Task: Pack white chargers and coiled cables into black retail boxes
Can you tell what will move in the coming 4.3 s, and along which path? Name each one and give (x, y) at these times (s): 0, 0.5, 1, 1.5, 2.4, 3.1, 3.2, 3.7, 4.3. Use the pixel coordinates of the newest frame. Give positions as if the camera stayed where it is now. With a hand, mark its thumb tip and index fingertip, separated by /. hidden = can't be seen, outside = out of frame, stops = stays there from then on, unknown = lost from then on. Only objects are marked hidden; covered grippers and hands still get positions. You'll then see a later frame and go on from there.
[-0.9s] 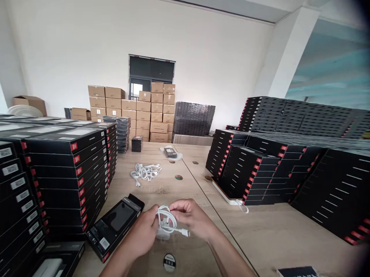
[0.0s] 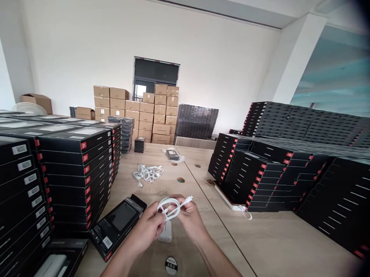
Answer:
coiled white cable: (169, 209) (167, 206) (182, 215) (197, 212) (173, 215) (165, 209) (167, 211) (162, 214) (163, 215)
white charger in clear tray: (166, 237) (166, 237) (166, 237) (166, 237) (165, 201) (158, 197) (159, 198) (156, 199) (159, 200)
left hand: (169, 214)/(167, 214) (169, 208)/(170, 212) (175, 212)/(175, 221) (158, 254)/(154, 248) (168, 208)/(160, 199) (160, 204)/(155, 194) (161, 205)/(157, 194) stops
right hand: (169, 206)/(169, 205) (173, 199)/(168, 192) (187, 191)/(182, 200) (198, 190)/(196, 199) (183, 197)/(176, 190) (182, 199)/(171, 189) (179, 199)/(170, 192) (168, 210)/(166, 197) (165, 207)/(161, 201)

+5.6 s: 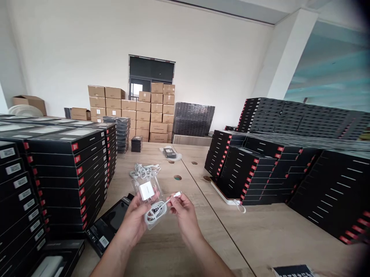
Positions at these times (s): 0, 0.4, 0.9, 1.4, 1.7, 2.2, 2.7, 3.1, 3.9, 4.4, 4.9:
coiled white cable: (156, 212) (159, 213) (161, 220) (159, 224) (160, 222) (156, 227) (153, 225) (154, 223) (157, 212) (155, 213) (157, 221)
white charger in clear tray: (150, 198) (152, 200) (157, 204) (157, 206) (157, 206) (154, 207) (150, 207) (151, 207) (154, 200) (152, 200) (155, 205)
left hand: (154, 204)/(152, 187) (157, 205)/(155, 190) (162, 209)/(160, 190) (162, 213)/(161, 194) (160, 212)/(160, 192) (158, 214)/(158, 196) (150, 215)/(152, 193) (151, 214)/(153, 193) (156, 211)/(151, 191) (156, 218)/(154, 196) (157, 225)/(158, 199)
right hand: (171, 195)/(171, 197) (170, 194)/(172, 195) (171, 201)/(164, 189) (168, 203)/(159, 196) (167, 201)/(162, 191) (165, 205)/(157, 199) (162, 215)/(158, 192) (164, 206)/(157, 193) (162, 214)/(158, 204) (163, 210)/(158, 202) (163, 215)/(165, 190)

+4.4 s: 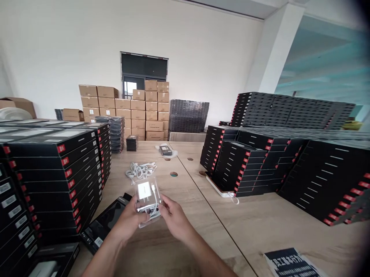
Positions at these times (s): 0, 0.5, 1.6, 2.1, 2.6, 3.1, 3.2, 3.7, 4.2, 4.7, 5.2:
coiled white cable: (150, 210) (152, 218) (156, 201) (153, 191) (154, 194) (153, 201) (156, 204) (171, 202) (165, 213) (165, 218) (165, 218)
white charger in clear tray: (147, 198) (150, 202) (165, 194) (164, 186) (164, 186) (159, 188) (164, 192) (163, 194) (157, 213) (156, 216) (156, 217)
black retail box: (105, 223) (105, 223) (117, 212) (129, 213) (133, 209) (139, 207) (143, 208) (162, 222) (157, 215) (156, 219) (156, 220)
left hand: (151, 215)/(149, 194) (152, 222)/(153, 196) (132, 211)/(124, 194) (142, 216)/(142, 185) (143, 217)/(145, 184) (145, 218)/(147, 182) (147, 221)/(149, 183) (167, 220)/(143, 181) (155, 204)/(147, 188) (146, 200)/(146, 194) (149, 204)/(151, 203)
right hand: (158, 206)/(153, 199) (158, 212)/(160, 187) (178, 191)/(181, 187) (177, 188)/(180, 176) (181, 185)/(182, 174) (180, 186)/(174, 177) (175, 193)/(171, 184) (177, 187)/(169, 181) (175, 191)/(175, 189) (170, 198)/(174, 197) (168, 206)/(164, 203)

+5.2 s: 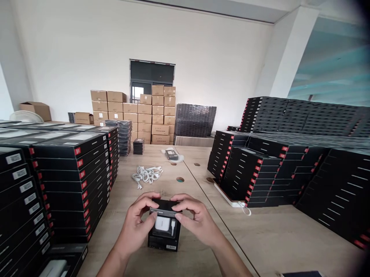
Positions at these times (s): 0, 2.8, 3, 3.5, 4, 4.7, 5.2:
black retail box: hidden hidden hidden (219, 158) (151, 208) (147, 210) (147, 224)
left hand: (157, 210)/(159, 209) (160, 208)/(161, 202) (163, 235)/(170, 224) (160, 210)/(163, 205) (146, 196)/(143, 191) (155, 217)/(154, 188) (158, 237)/(174, 204)
right hand: (176, 213)/(173, 210) (148, 197)/(146, 205) (209, 164)/(207, 160) (224, 169)/(220, 160) (156, 217)/(160, 193) (165, 213)/(160, 198) (171, 223)/(164, 212)

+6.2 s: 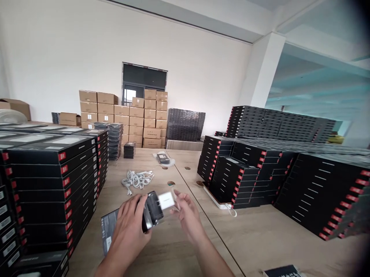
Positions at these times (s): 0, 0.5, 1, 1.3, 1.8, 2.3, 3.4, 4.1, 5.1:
black retail box: (131, 222) (104, 241) stops
white charger in clear tray: (166, 201) (160, 234) (160, 231) (162, 240) stops
coiled white cable: hidden hidden (143, 176) (143, 175) (146, 210) (161, 219) (154, 217) (166, 218) (157, 216)
left hand: (140, 224)/(146, 197) (151, 233)/(158, 215) (157, 246)/(162, 223) (151, 222)/(152, 208) (143, 202)/(146, 208) (158, 213)/(160, 224) (152, 208)/(149, 223) (162, 220)/(164, 225) (159, 221)/(157, 232)
right hand: (176, 198)/(178, 201) (164, 207)/(163, 210) (143, 179)/(144, 176) (148, 171)/(149, 172) (169, 199)/(169, 193) (170, 202)/(167, 201) (166, 211)/(161, 205) (189, 194)/(188, 192) (173, 206)/(170, 196)

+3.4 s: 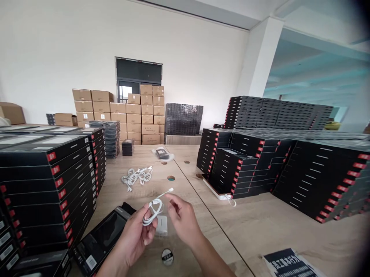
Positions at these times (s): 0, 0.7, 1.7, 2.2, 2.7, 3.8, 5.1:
coiled white cable: (153, 211) (166, 212) (157, 210) (160, 216) (158, 215) (159, 214) (161, 215)
left hand: (152, 202)/(149, 218) (161, 214)/(164, 219) (158, 215)/(158, 225) (156, 209)/(158, 220) (156, 217)/(156, 221) (160, 215)/(156, 223) (164, 221)/(156, 222)
right hand: (166, 204)/(160, 200) (188, 186)/(187, 185) (172, 199)/(169, 190) (172, 207)/(166, 203) (173, 198)/(169, 203) (182, 190)/(177, 186) (168, 203)/(170, 210)

